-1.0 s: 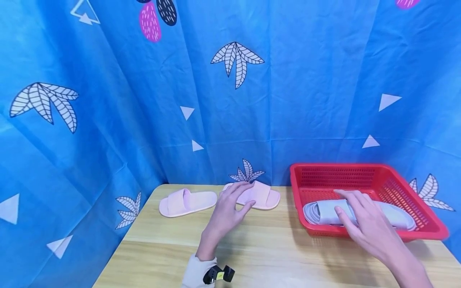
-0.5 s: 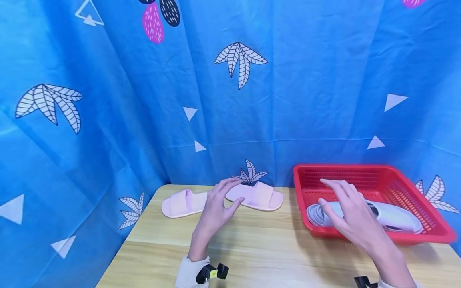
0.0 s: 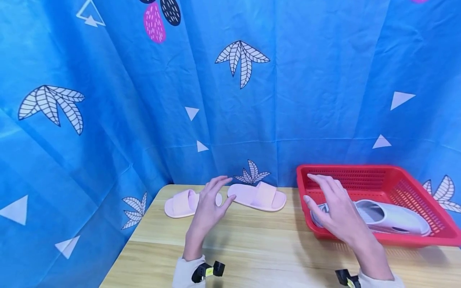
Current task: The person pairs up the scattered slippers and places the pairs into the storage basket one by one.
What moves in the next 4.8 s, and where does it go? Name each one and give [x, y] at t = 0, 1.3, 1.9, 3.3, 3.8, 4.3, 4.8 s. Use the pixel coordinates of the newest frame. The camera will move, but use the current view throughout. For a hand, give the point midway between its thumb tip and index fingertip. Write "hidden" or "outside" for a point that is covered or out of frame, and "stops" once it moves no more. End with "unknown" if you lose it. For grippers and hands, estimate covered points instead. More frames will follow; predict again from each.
left hand: [231, 188] [204, 192] [195, 195] [189, 202] stops
right hand: [303, 191] [276, 192] [264, 192] [258, 196] [259, 197] [259, 200] [261, 188]

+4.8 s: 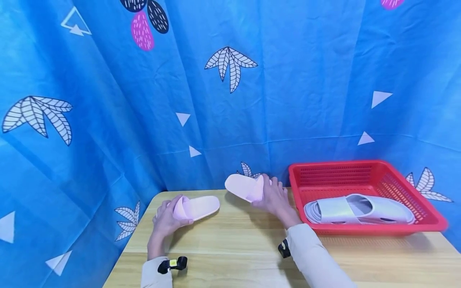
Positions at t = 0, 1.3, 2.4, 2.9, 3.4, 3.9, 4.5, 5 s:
pink slipper: [193, 209] [202, 192] [216, 184] [221, 183] [228, 184] [234, 185] [239, 186] [244, 189]
pink slipper: [253, 190] [272, 179] [306, 180] [316, 181] [314, 182] [310, 186] [307, 189] [303, 191]
left hand: [183, 209] [190, 192] [204, 186] [208, 186] [213, 187] [220, 187] [226, 188] [232, 190]
right hand: [255, 189] [281, 183] [319, 186] [329, 185] [328, 188] [322, 191] [316, 194] [311, 195]

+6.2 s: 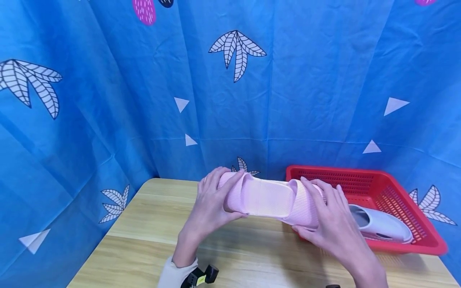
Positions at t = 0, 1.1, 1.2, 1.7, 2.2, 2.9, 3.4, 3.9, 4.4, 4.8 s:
pink slipper: [255, 196] [261, 200] [262, 200] [265, 203] [267, 205] [267, 206] [265, 208] [263, 208] [258, 200] [253, 198]
pink slipper: [290, 202] [284, 206] [283, 206] [281, 208] [279, 210] [276, 211] [275, 214] [272, 213] [270, 207] [264, 204]
left hand: [242, 195] [252, 201] [253, 201] [253, 202] [256, 205] [259, 206] [260, 208] [256, 207] [249, 201] [243, 198]
right hand: [295, 206] [286, 209] [285, 209] [283, 210] [281, 212] [276, 214] [273, 215] [270, 216] [290, 212] [309, 216]

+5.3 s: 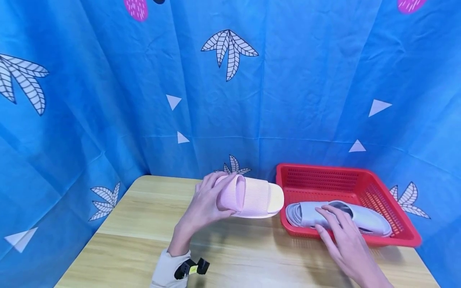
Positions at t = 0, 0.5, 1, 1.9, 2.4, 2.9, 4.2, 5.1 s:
pink slipper: [242, 195] [241, 194] [241, 194] [241, 194] [241, 193] [244, 192] [277, 182] [303, 175]
pink slipper: [253, 199] [251, 198] [251, 198] [251, 198] [252, 197] [254, 196] [287, 185] [313, 180]
left hand: [233, 195] [232, 193] [231, 193] [232, 193] [232, 193] [234, 192] [267, 182] [293, 171]
right hand: [313, 220] [324, 225] [334, 231] [344, 237] stops

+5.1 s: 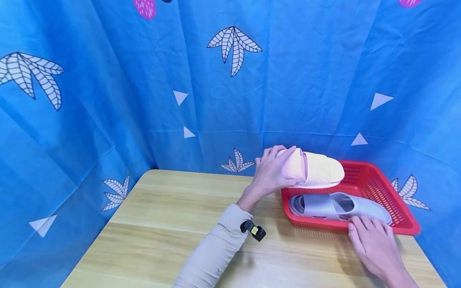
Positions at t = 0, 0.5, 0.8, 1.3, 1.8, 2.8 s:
pink slipper: [305, 168] [313, 167] [318, 169] [324, 172] [325, 175] [321, 181]
pink slipper: [315, 172] [322, 171] [327, 174] [334, 175] [335, 179] [330, 184]
left hand: [296, 164] [305, 163] [311, 165] [316, 166] [317, 170] [319, 176]

